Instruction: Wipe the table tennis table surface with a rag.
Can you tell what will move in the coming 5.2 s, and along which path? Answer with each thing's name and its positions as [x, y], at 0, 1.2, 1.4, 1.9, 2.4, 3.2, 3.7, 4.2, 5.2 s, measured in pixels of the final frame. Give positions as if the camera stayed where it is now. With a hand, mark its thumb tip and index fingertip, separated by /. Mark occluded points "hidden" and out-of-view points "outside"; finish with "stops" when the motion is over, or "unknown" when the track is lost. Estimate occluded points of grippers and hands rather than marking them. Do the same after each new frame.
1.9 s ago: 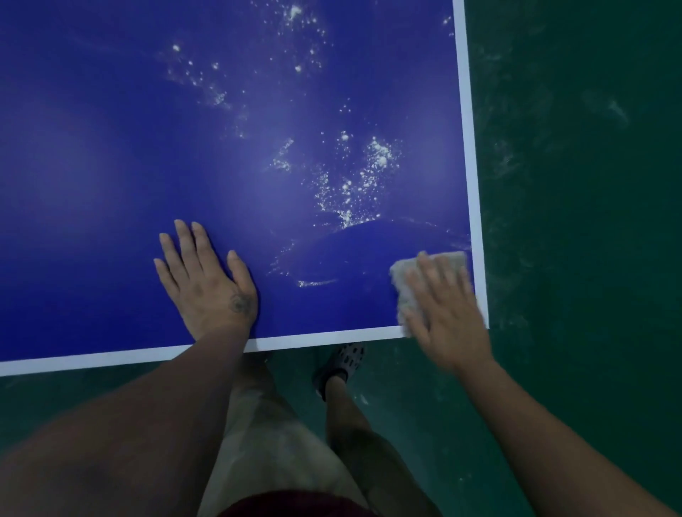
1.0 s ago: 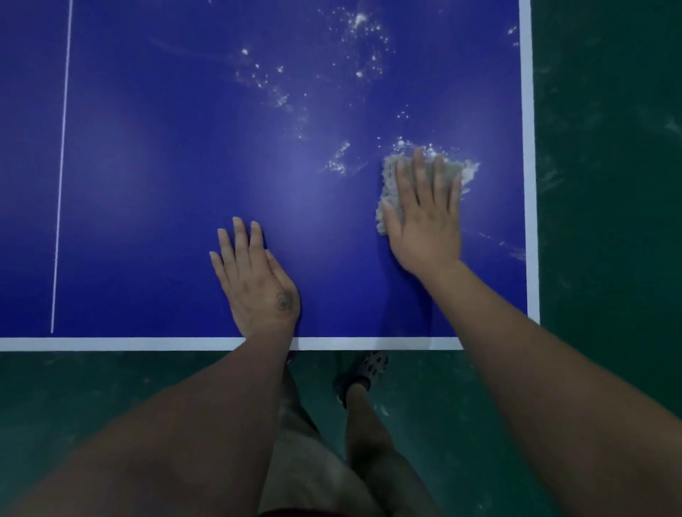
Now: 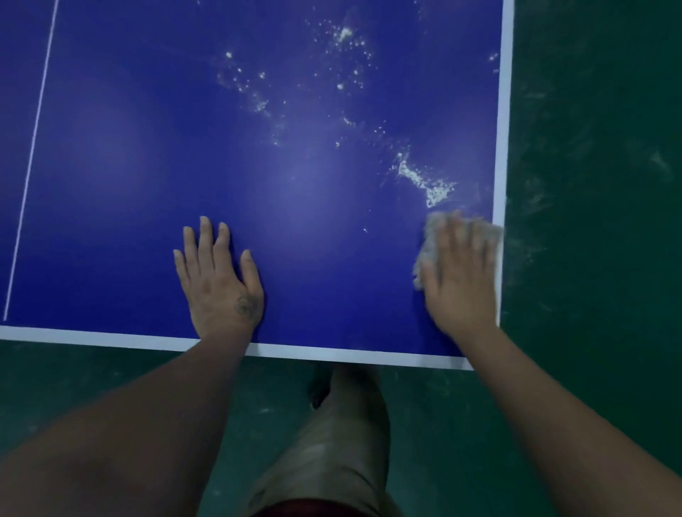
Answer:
folded gray rag: [457, 254] [484, 196] [460, 236] [450, 258] [341, 182] [358, 304] [342, 210] [419, 224] [468, 219]
left hand: [239, 252]/[213, 226] [294, 269]/[254, 259] [341, 293]/[304, 283] [409, 354]/[375, 374] [412, 341]/[377, 354] [411, 340]/[377, 355] [412, 332]/[375, 351] stops
right hand: [431, 253]/[449, 212] [461, 209]/[461, 165] [453, 262]/[429, 225] [460, 289]/[422, 270] [332, 210]/[303, 179] [373, 332]/[335, 343] [347, 235]/[309, 230] [424, 247]/[387, 242] [466, 250]/[428, 237]

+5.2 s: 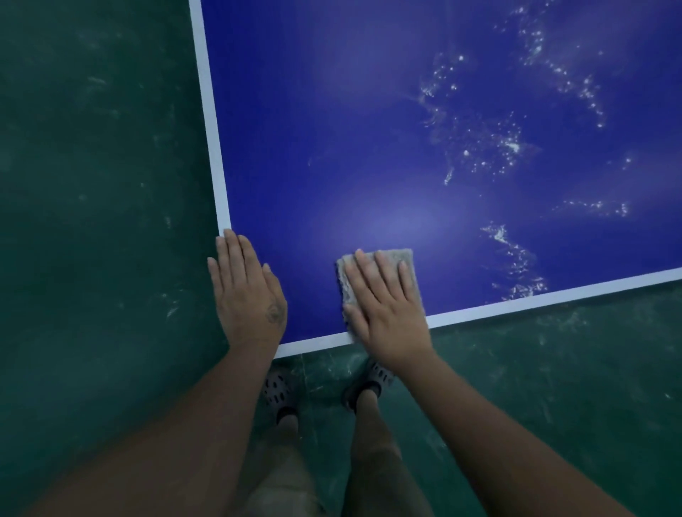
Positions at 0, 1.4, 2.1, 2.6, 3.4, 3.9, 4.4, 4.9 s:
folded gray rag: [380, 293] [399, 221] [423, 290] [507, 276] [447, 235] [454, 201] [486, 134] [487, 62]
left hand: [258, 265]/[232, 239] [273, 264]/[249, 238] [286, 263]/[251, 238] [307, 265]/[281, 235] [364, 182]/[336, 159] stops
right hand: [351, 302]/[354, 259] [371, 227]/[378, 188] [399, 298]/[403, 260] [479, 273]/[495, 239] [421, 244]/[429, 205] [428, 218]/[422, 180] [461, 144]/[474, 105] [465, 62]/[478, 32]

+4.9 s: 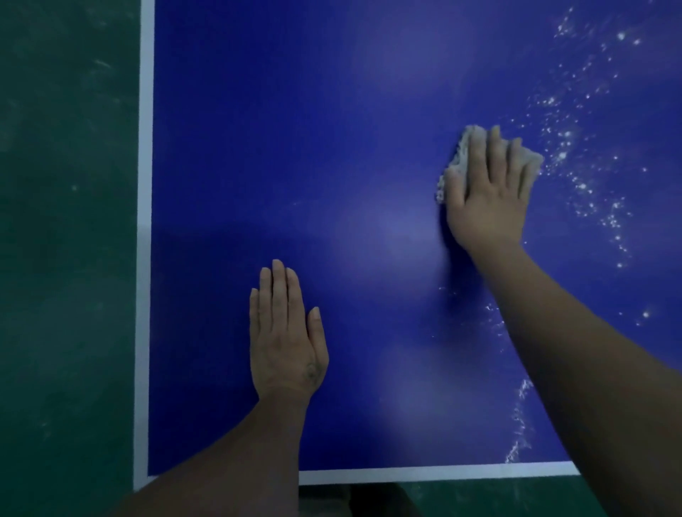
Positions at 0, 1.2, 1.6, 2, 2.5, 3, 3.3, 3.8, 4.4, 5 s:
folded gray rag: [487, 173] [477, 66] [424, 140] [375, 194] [430, 210] [438, 276] [431, 342] [402, 406] [438, 424] [488, 445]
left hand: [307, 307]/[280, 271] [314, 309]/[280, 274] [314, 309]/[280, 274] [309, 307]/[278, 271] [307, 308]/[277, 270] [296, 311]/[284, 277] [299, 377]/[278, 336] [295, 378]/[280, 337] [297, 388]/[280, 348] [425, 374]/[402, 338]
right hand: [458, 170]/[483, 132] [445, 66]/[458, 27] [397, 149]/[399, 109] [347, 201]/[351, 157] [398, 212]/[416, 169] [407, 273]/[428, 231] [403, 351]/[405, 307] [378, 422]/[373, 378] [406, 428]/[411, 383] [457, 454]/[461, 408]

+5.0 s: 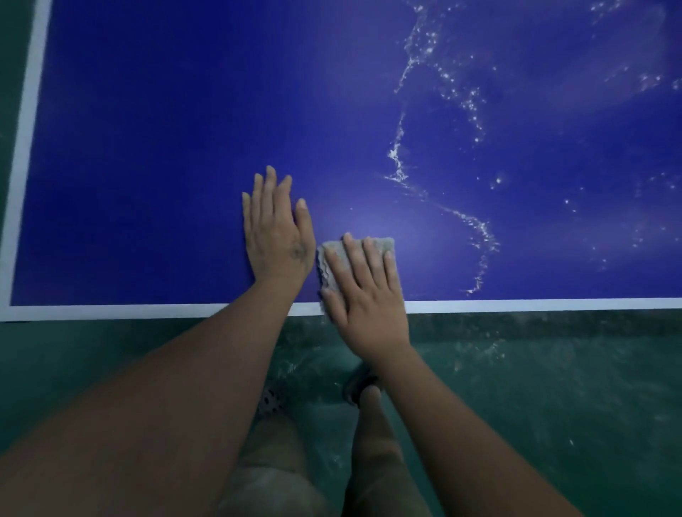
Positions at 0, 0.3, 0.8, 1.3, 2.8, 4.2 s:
folded gray rag: [359, 278] [495, 268] [480, 276] [373, 212] [410, 173] [393, 270]
left hand: [295, 198]/[280, 176] [315, 202]/[278, 169] [315, 200]/[280, 169] [297, 201]/[276, 174] [254, 218]/[228, 187] [218, 232]/[186, 197]
right hand: [331, 286]/[336, 248] [470, 269]/[483, 235] [454, 282]/[458, 245] [348, 225]/[346, 187] [386, 172]/[399, 137] [365, 279]/[369, 238]

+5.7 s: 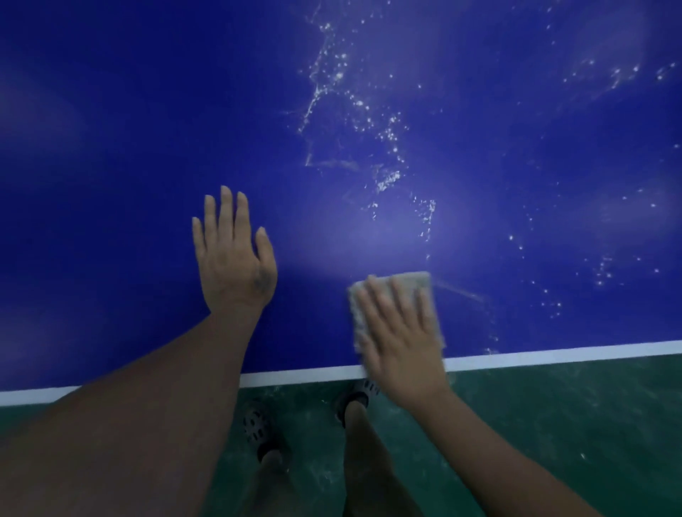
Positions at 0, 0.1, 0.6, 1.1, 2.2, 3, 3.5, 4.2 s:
folded gray rag: [395, 316] [348, 289] [420, 249] [406, 247] [442, 200] [408, 131] [435, 144] [418, 82]
left hand: [256, 227]/[230, 193] [253, 228]/[230, 195] [252, 228]/[230, 194] [249, 229]/[230, 195] [248, 231]/[223, 201] [250, 226]/[221, 198] [240, 135]/[209, 108] [238, 137]/[211, 108]
right hand: [366, 327]/[366, 284] [322, 303]/[319, 261] [392, 252]/[407, 212] [379, 247]/[397, 208] [419, 194]/[444, 163] [380, 130]/[398, 93] [408, 149]/[425, 112] [398, 86]/[413, 46]

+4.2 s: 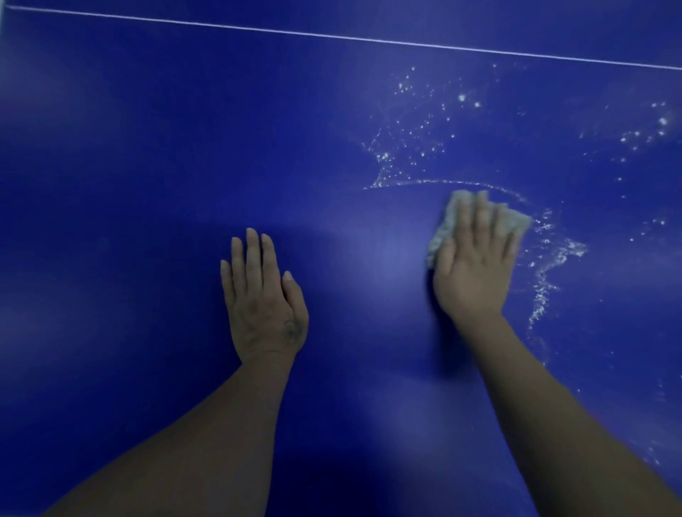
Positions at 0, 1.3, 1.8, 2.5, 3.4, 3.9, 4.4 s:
folded gray rag: [477, 238] [470, 215] [473, 146] [327, 137] [500, 112] [503, 151] [534, 191]
left hand: [280, 273]/[255, 238] [301, 225]/[271, 192] stops
right hand: [455, 238]/[476, 197] [447, 212]/[469, 174] [452, 142]/[467, 106] [302, 146]/[299, 110] [476, 100]/[505, 68] [479, 149]/[493, 113] [509, 187]/[527, 151]

